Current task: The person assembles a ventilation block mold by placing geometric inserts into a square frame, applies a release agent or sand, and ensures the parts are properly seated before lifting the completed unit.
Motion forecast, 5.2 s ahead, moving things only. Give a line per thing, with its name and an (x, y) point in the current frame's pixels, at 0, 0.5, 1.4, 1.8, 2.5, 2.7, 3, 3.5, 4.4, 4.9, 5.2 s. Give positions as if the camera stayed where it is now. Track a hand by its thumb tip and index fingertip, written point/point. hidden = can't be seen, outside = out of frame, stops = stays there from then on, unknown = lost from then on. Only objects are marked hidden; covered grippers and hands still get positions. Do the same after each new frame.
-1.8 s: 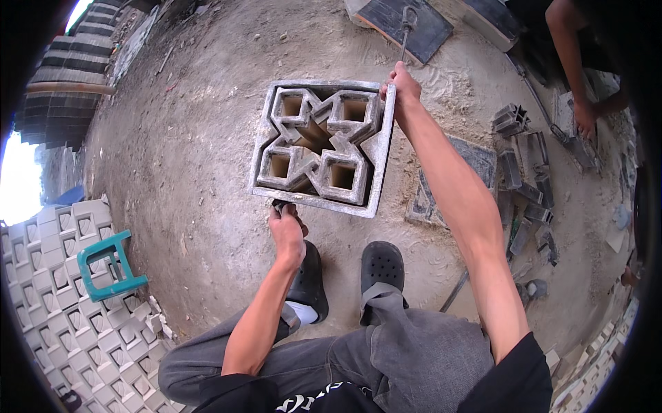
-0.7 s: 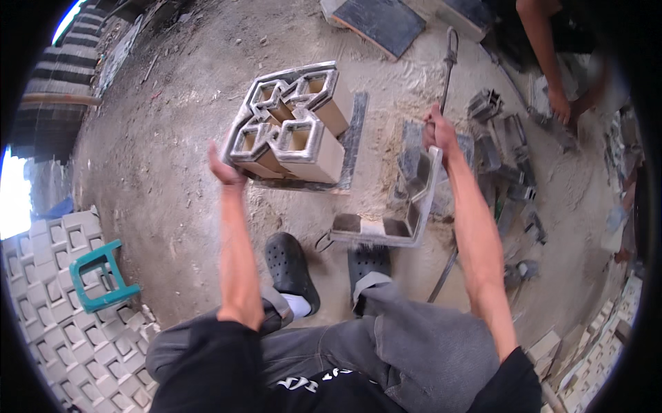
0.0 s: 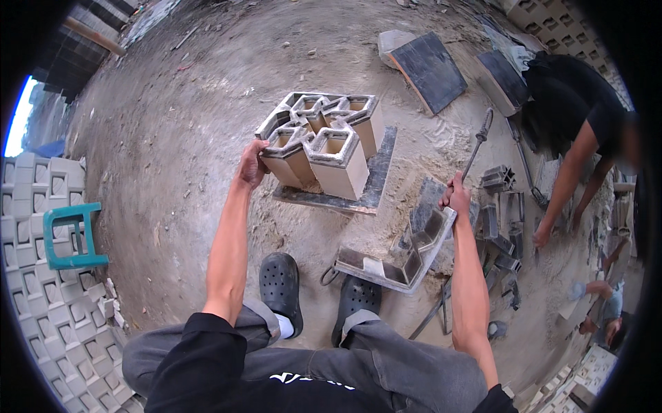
L-shaped metal mold half with rod: (419, 258) (422, 248) (400, 268) stops
L-shaped metal mold half: (283, 106) (284, 105) (283, 104) (284, 113) (287, 109) (297, 101) (304, 97) (296, 86) stops
left hand: (265, 141)/(269, 146) (264, 144)/(268, 146) (268, 140)/(275, 141) (261, 124)/(272, 127) (255, 84)/(263, 110) (270, 61)/(271, 80) (283, 56)/(279, 61) (300, 118)/(306, 113) (312, 135)/(319, 118) (319, 138)/(323, 117) (310, 135)/(314, 113)
right hand: (460, 171)/(450, 184) (447, 164)/(453, 172) (379, 172)/(375, 176) (384, 184)/(381, 193) (410, 211)/(410, 203) (422, 221)/(423, 215) (427, 226)/(429, 221) (413, 217)/(416, 211) (442, 243)/(450, 236) (436, 242)/(442, 232) (421, 238)/(429, 224)

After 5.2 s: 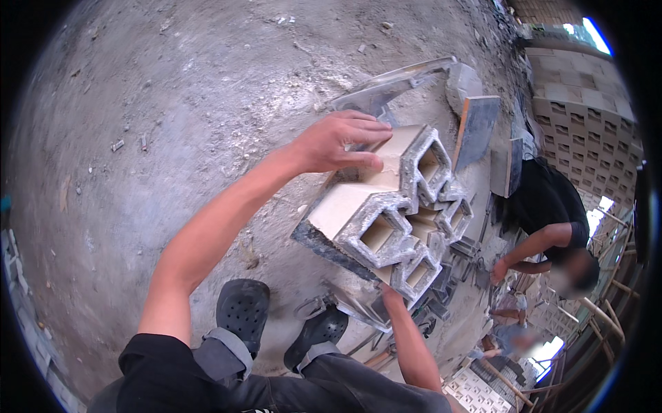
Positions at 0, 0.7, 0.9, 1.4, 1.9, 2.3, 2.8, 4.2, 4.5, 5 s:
star-patterned metal mold plate: (417, 219) (417, 219) (417, 219) (417, 219) (417, 219) (417, 219) (417, 219) (404, 189) (390, 165) (387, 161)
left hand: (379, 165)/(390, 130) (407, 81)/(412, 118) (408, 84)/(412, 120) (398, 79)/(403, 112) (401, 75)/(402, 117) (397, 68)/(395, 108) (421, 79)/(403, 120) (396, 179)/(420, 141) (377, 151)/(389, 126) (378, 140)/(387, 120)
right hand: (386, 272)/(397, 262) (392, 236)/(387, 231) (388, 234)/(383, 229) (386, 229)/(384, 226) (392, 228)/(383, 229) (393, 227)/(383, 226) (391, 230)/(383, 225) (389, 218)/(379, 213) stops

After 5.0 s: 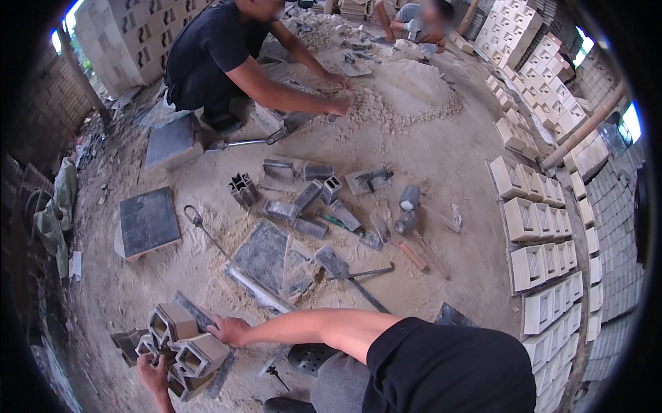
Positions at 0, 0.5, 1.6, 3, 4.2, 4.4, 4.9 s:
star-patterned metal mold plate: (169, 351) (170, 353) (179, 354) outside (187, 388) stops
left hand: (161, 359)/(151, 358) (160, 356)/(152, 359) (164, 360)/(152, 363) outside (137, 328)/(138, 334) (134, 342)/(155, 343) (148, 356)/(176, 343)
right hand: (208, 327)/(218, 320) (209, 328)/(217, 320) (216, 322)/(225, 315) (216, 320)/(224, 311) (218, 319)/(239, 315) (216, 321)/(227, 320) (214, 315)/(223, 311)

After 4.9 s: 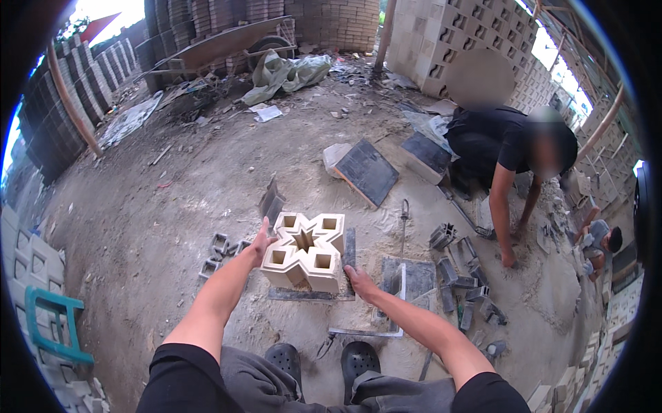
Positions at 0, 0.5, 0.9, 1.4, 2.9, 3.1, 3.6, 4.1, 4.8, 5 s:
left hand: (268, 217)/(289, 239) (276, 213)/(284, 235) (275, 210)/(286, 232) (285, 205)/(286, 226) (297, 210)/(294, 212) (291, 205)/(287, 208) (299, 205)/(291, 206) (301, 205)/(293, 208) (310, 191)/(299, 199) (312, 186)/(296, 201)
right hand: (348, 266)/(348, 270) (351, 269)/(350, 273) (353, 277)/(351, 281) (349, 280)/(352, 288) (343, 229)/(350, 223) (340, 228)/(346, 222) (339, 230)/(346, 224) (346, 230)/(352, 225) (348, 228)/(358, 224) (347, 228)/(359, 226)

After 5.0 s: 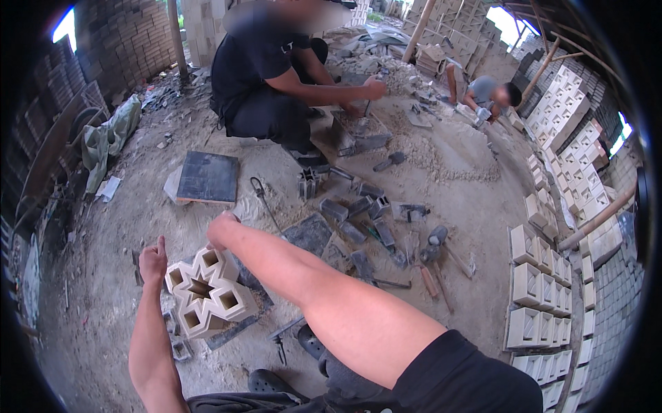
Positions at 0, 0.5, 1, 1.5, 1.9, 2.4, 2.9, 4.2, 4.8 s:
left hand: (161, 238)/(162, 259) (150, 251)/(149, 247) (169, 261)/(166, 254) (180, 277)/(179, 265) (180, 278)/(180, 269) (180, 276)/(181, 265) (180, 276)/(181, 265) (184, 281)/(188, 289) (183, 282)/(184, 293)
right hand: (210, 250)/(220, 239) (209, 248)/(214, 238) (214, 243)/(224, 232) (211, 249)/(221, 238) (213, 249)/(223, 236) (216, 246)/(225, 234) (217, 247)/(226, 234) (169, 266)/(184, 262) (169, 267)/(189, 265)

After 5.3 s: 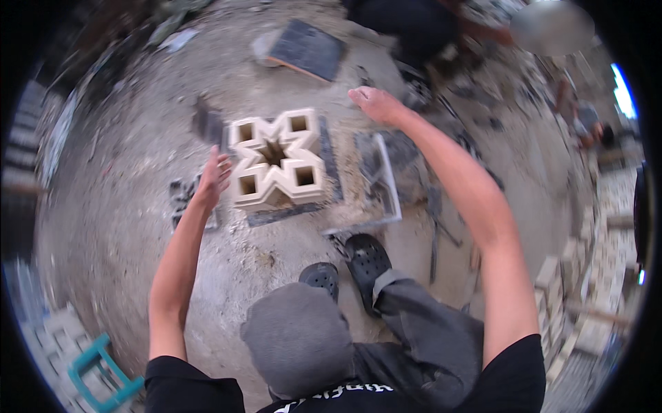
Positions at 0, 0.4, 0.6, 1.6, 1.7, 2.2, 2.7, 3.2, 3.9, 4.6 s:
star-patterned ventilation block: (276, 159) (276, 159) (276, 159) (267, 169) (266, 170) (259, 176) (255, 172) (339, 121) (540, 195) (521, 246)
dark square base board: (293, 177) (293, 177) (293, 177) (285, 176) (286, 175) (280, 178) (277, 176) (365, 141) (531, 206) (511, 250)
left hand: (212, 147)/(225, 156) (219, 162)/(242, 161) (222, 172)/(239, 169) (222, 182)/(238, 178) (232, 173)/(249, 169) (228, 179)/(239, 173) (225, 186)/(231, 175) (319, 140)/(311, 117) (534, 174)/(533, 179) (512, 221)/(507, 221)
right hand: (346, 91)/(351, 94) (492, 157)/(496, 156) (526, 201)/(533, 195) (319, 141)/(321, 154) (316, 146)/(318, 157) (309, 150)/(311, 159) (307, 143)/(308, 151) (404, 111)/(393, 119) (538, 227)/(528, 226) (520, 273)/(513, 269)

